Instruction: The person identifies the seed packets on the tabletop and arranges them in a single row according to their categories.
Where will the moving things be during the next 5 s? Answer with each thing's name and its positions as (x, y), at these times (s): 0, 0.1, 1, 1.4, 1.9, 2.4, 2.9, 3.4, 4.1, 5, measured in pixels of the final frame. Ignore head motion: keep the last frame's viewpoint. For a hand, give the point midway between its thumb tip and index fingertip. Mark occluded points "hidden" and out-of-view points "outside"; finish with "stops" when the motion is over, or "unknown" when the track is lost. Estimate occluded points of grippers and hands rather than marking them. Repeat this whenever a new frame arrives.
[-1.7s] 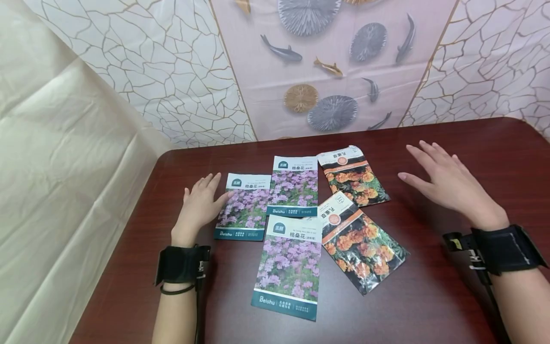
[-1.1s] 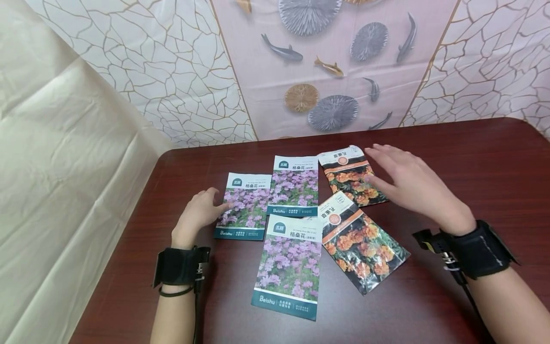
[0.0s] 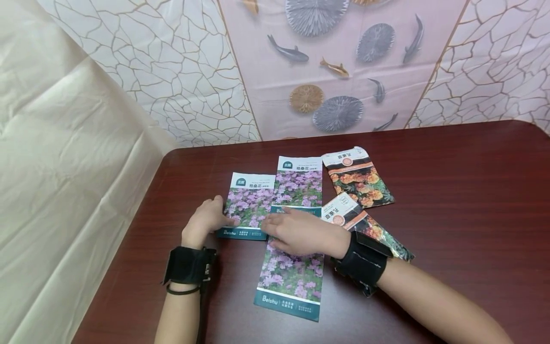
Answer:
purple flower seed packet: (247, 205) (248, 206) (246, 202) (245, 199) (229, 188) (195, 184) (188, 195) (184, 204) stops
left hand: (236, 212) (235, 212) (232, 215) (229, 213) (212, 200) (180, 197) (170, 207) (163, 217) (160, 218) (184, 191)
right hand: (272, 236) (270, 241) (270, 250) (268, 250) (278, 234) (274, 237) (261, 257) (265, 266) (269, 268) (299, 226)

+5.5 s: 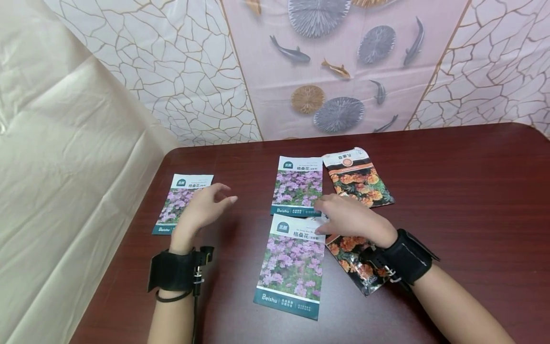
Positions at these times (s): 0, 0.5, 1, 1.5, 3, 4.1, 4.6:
purple flower seed packet: (292, 265) (292, 265) (290, 263) (290, 261) (292, 209) (231, 190) (236, 204)
left hand: (239, 194) (269, 214) (277, 225) (274, 221) (267, 214) (220, 193) (221, 204)
right hand: (320, 223) (320, 225) (327, 227) (330, 222) (338, 178) (285, 218) (265, 244)

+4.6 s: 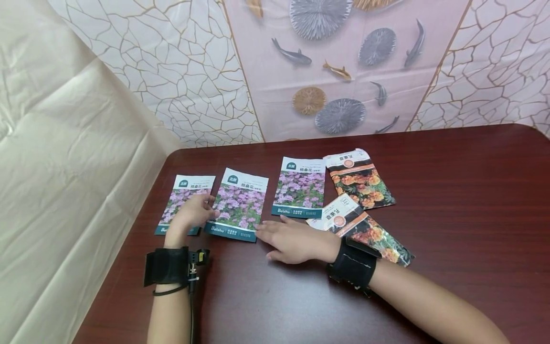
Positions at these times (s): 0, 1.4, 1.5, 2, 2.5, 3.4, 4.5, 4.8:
purple flower seed packet: (300, 187) (300, 187) (300, 187) (300, 187) (300, 187) (300, 187) (299, 183) (297, 176)
orange marigold seed packet: (363, 236) (363, 236) (363, 236) (363, 236) (363, 236) (363, 236) (351, 246) (355, 247)
left hand: (223, 205) (244, 212) (244, 212) (239, 211) (249, 204) (287, 218) (288, 221) (279, 201)

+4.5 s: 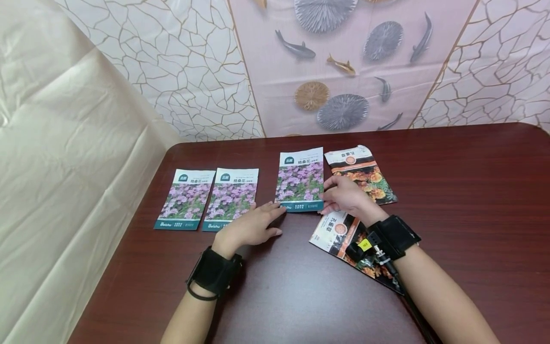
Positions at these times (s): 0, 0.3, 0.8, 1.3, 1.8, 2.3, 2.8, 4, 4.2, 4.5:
purple flower seed packet: (300, 180) (299, 172) (285, 179) (285, 194) (284, 197) stops
left hand: (289, 218) (280, 197) (268, 191) (268, 201) (268, 200) (282, 209) (281, 210) (318, 230) (321, 236) (324, 244)
right hand: (325, 191) (326, 185) (315, 193) (311, 205) (310, 207) (310, 208) (318, 197) (343, 181) (342, 185) (342, 188)

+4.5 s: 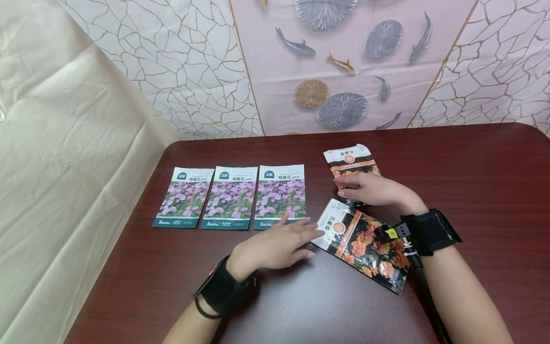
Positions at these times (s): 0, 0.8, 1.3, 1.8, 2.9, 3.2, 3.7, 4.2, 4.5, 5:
orange marigold seed packet: (355, 173) (361, 172) (388, 174) (418, 175) (438, 177) stops
orange marigold seed packet: (362, 244) (362, 244) (362, 244) (362, 244) (362, 244) (366, 243) (365, 245) (364, 233) (359, 207) (347, 178)
right hand: (341, 187) (348, 191) (371, 190) (400, 187) (384, 210) (382, 222) (388, 224) (387, 216) (387, 197) (378, 183)

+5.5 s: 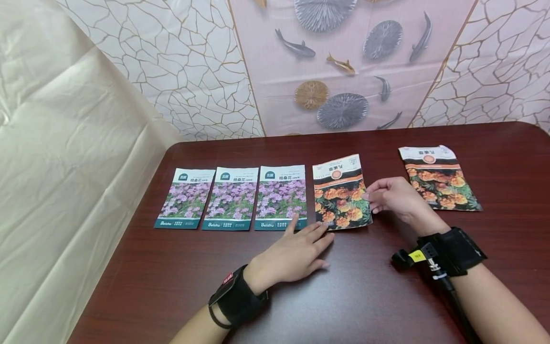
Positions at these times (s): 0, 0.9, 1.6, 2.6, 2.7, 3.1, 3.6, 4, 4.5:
orange marigold seed packet: (439, 178) (439, 178) (439, 178) (439, 178) (439, 178) (439, 178) (439, 178) (442, 177) (420, 174)
right hand: (368, 195) (366, 201) (366, 201) (413, 170) (421, 167) (459, 178) (472, 202) (474, 204) unknown

